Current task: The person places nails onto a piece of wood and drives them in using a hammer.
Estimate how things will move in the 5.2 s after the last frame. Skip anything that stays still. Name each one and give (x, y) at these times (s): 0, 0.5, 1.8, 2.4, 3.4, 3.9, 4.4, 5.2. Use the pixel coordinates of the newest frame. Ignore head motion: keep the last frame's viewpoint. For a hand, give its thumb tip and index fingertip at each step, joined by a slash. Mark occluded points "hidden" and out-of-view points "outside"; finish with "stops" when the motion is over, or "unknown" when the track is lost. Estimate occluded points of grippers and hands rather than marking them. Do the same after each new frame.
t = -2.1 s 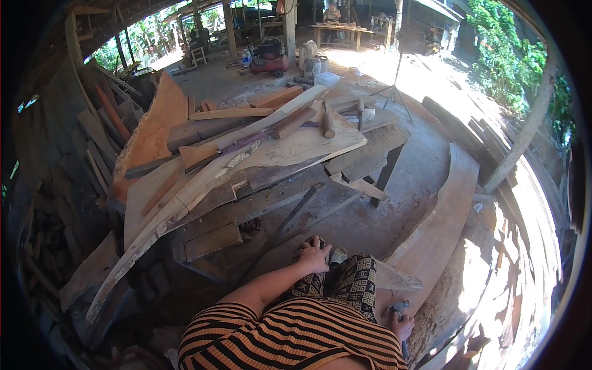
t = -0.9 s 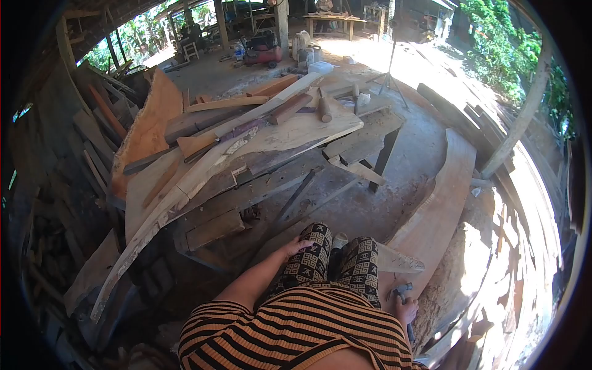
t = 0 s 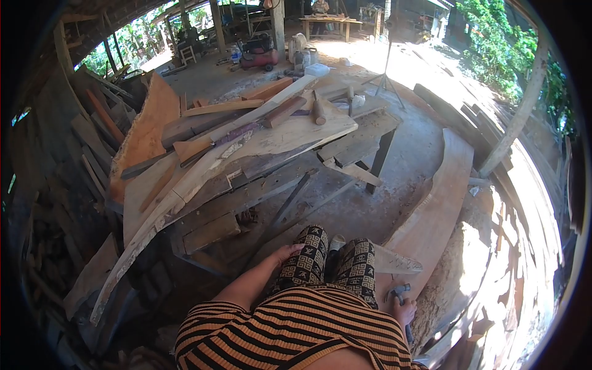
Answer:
claw hammer: (401, 296) (402, 295) (412, 291) (416, 292) (416, 292) (416, 292) (406, 290) (403, 291)
small nail: hidden hidden hidden hidden (389, 272) (388, 267) (392, 247) (393, 248)
left hand: (303, 245)/(303, 253) (304, 245)/(300, 252) (307, 248)/(302, 250) (333, 255)/(331, 229) (383, 272)/(388, 266) (385, 271)/(385, 267) (391, 249)/(389, 250) (392, 249)/(391, 248)
right hand: (396, 300)/(404, 303) (396, 300)/(404, 302) (398, 299)/(404, 301) (404, 276)/(405, 276) (392, 275)/(391, 277) (390, 269)/(392, 272) (399, 296)/(406, 291) (397, 298)/(404, 294)

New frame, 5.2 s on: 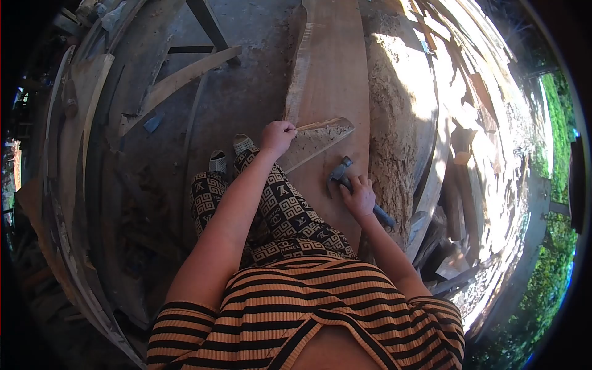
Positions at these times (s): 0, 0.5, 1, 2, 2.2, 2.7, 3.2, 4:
claw hammer: (345, 179) (347, 178) (319, 128) (310, 127) (310, 119) (309, 131) (319, 117) (313, 120)
left hand: (295, 132)/(293, 130) (296, 134)/(294, 131) (296, 138)/(294, 134) (294, 138)/(292, 134) (294, 138)/(292, 134) (294, 138)/(293, 135) (296, 161)/(279, 137) (298, 166)/(280, 141)
right hand: (344, 188)/(350, 177) (346, 184)/(351, 177) (319, 135)/(321, 131) (309, 134)/(314, 132) (312, 126)/(315, 128) (310, 140)/(317, 139) (321, 122)/(319, 116) (313, 128)/(314, 126)

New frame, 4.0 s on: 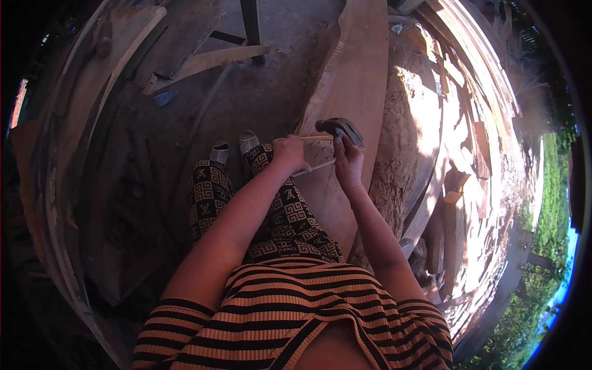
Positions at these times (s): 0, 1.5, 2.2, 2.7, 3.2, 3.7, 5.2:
claw hammer: (339, 131) (331, 137) (321, 146) (325, 144) (334, 134) (315, 140) (330, 161)
left hand: (308, 172)/(296, 145) (307, 172)/(297, 146) (292, 174)/(285, 143) stops
right hand: (335, 139)/(334, 138) (329, 144)/(331, 144) (320, 155)/(324, 157) (321, 152)/(324, 155) (332, 140)/(328, 145) (316, 145)/(320, 145) (330, 169)/(334, 167)

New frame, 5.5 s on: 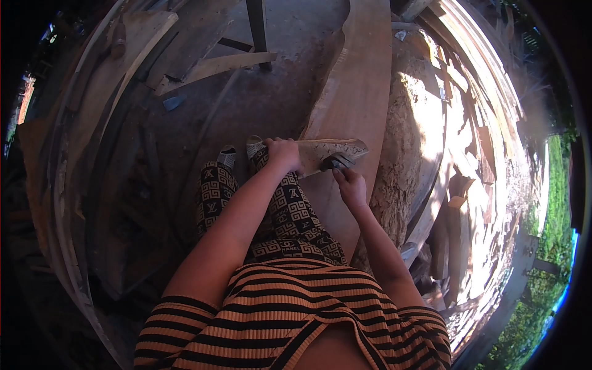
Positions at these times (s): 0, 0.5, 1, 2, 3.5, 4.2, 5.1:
claw hammer: (336, 164) (333, 160) (335, 160) (322, 151) (321, 157) (330, 162) (335, 159)
right hand: (335, 171)/(341, 170) (332, 167)/(337, 170) (333, 167)/(338, 174) (321, 158)/(326, 164) (319, 165)/(320, 171) (329, 168)/(328, 175) (332, 166)/(334, 176)

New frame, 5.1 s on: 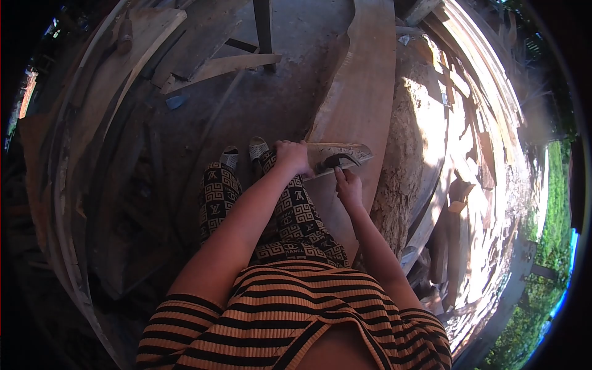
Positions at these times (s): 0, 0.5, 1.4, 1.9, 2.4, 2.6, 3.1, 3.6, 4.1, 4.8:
claw hammer: (339, 163) (338, 165) (330, 162) (331, 156) (332, 152) (331, 161) (324, 157) (326, 153) (325, 162) (347, 189)
right hand: (337, 169)/(338, 180) (335, 172)/(341, 173) (329, 171)/(333, 173) (329, 166)/(335, 167) (328, 161)/(332, 168) (331, 168)/(332, 173) (324, 166)/(328, 170) (327, 160)/(328, 163) (325, 169)/(328, 175) (344, 196)/(349, 202)

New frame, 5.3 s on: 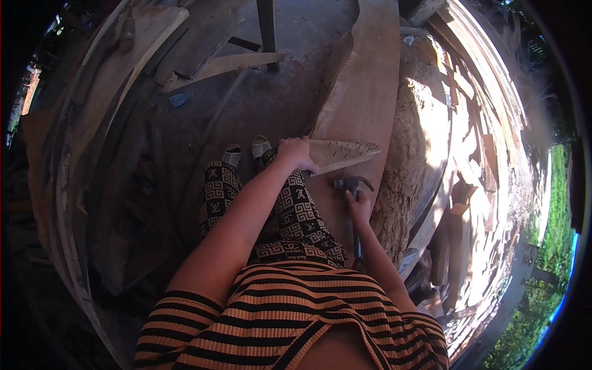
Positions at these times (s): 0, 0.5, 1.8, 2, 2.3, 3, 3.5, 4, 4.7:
claw hammer: (352, 187) (351, 187) (353, 174) (353, 172) (360, 164) (367, 158) (346, 167) stops
left hand: (312, 173)/(303, 144) (316, 171)/(305, 144) (322, 162)/(310, 141) (323, 161)/(310, 140) (322, 166)/(311, 143) (322, 171)/(311, 148) (317, 184)/(314, 150) (316, 181)/(313, 150) (316, 176)/(313, 150)
right hand: (347, 191)/(353, 199) (346, 191)/(353, 196) (351, 180)/(352, 180) (351, 180)/(354, 176) (359, 171)/(358, 169) (363, 168)/(364, 164) (344, 176)/(347, 175) stops

